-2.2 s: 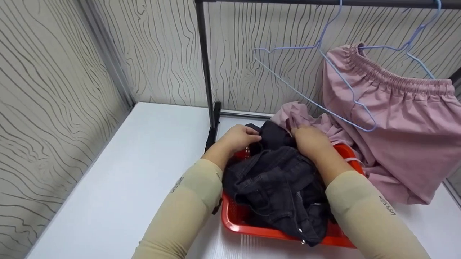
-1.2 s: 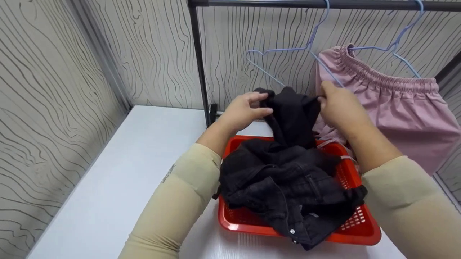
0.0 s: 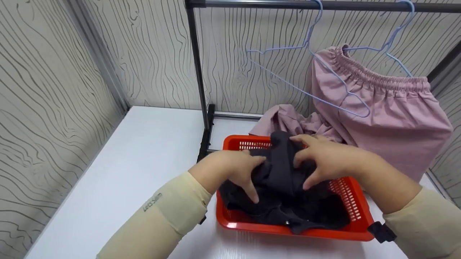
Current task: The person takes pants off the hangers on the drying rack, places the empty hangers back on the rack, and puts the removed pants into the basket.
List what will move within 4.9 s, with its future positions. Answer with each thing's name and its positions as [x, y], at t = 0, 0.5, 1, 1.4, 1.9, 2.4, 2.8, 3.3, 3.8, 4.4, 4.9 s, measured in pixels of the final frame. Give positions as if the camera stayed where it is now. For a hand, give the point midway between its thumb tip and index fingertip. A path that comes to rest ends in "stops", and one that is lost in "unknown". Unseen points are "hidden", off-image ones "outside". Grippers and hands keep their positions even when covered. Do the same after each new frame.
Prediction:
left hand: [269, 183] [272, 197] [270, 207] [269, 209] [271, 203] [274, 176] [272, 162] [238, 110] [204, 87] stops
right hand: [303, 184] [296, 203] [296, 208] [297, 212] [298, 201] [297, 180] [297, 163] [310, 140] [318, 135] [326, 127] [335, 115]

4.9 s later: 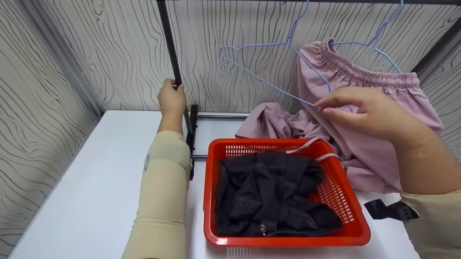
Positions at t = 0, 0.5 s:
right hand: [327, 118] [395, 67]

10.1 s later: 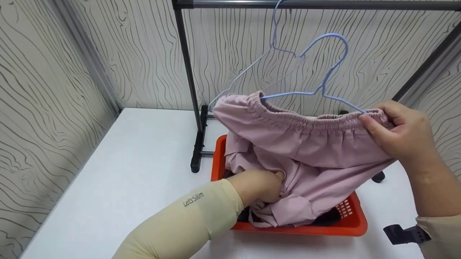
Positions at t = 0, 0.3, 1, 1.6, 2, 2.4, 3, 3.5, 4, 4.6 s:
pink pants: [306, 158] [305, 164] [305, 168] [303, 166] [304, 166] [303, 165] [301, 164] [299, 165] [292, 169] [290, 172]
light blue wire hanger: [321, 99] [311, 110] [312, 109] [308, 110] [309, 109] [300, 109] [282, 102] [280, 99] [298, 102] [304, 106]
left hand: [284, 194] [281, 196] [283, 151] [258, 124] [255, 128] [245, 125] [230, 121] [231, 120] [247, 127] [253, 129]
right hand: [371, 125] [362, 129] [365, 128] [365, 129] [366, 129] [379, 142] [409, 144] [404, 150] [363, 152] [341, 159]

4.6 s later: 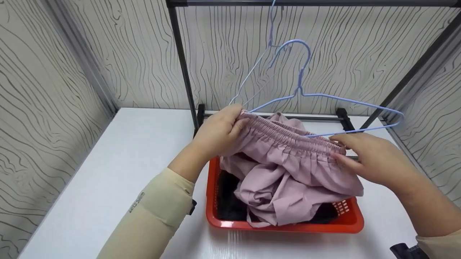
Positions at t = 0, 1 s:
light blue wire hanger: [300, 103] [310, 107]
right hand: [337, 155] [376, 122]

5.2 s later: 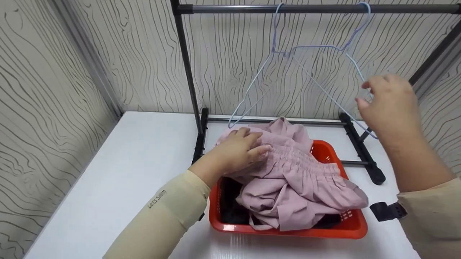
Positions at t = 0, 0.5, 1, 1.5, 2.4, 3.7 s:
pink pants: [290, 176] [284, 176] [277, 174] [275, 175] [279, 176] [307, 160]
left hand: [272, 146] [250, 134] [248, 137] [245, 146] [240, 158] [266, 108]
right hand: [365, 100] [319, 125] [298, 139] [291, 146] [308, 150] [333, 90]

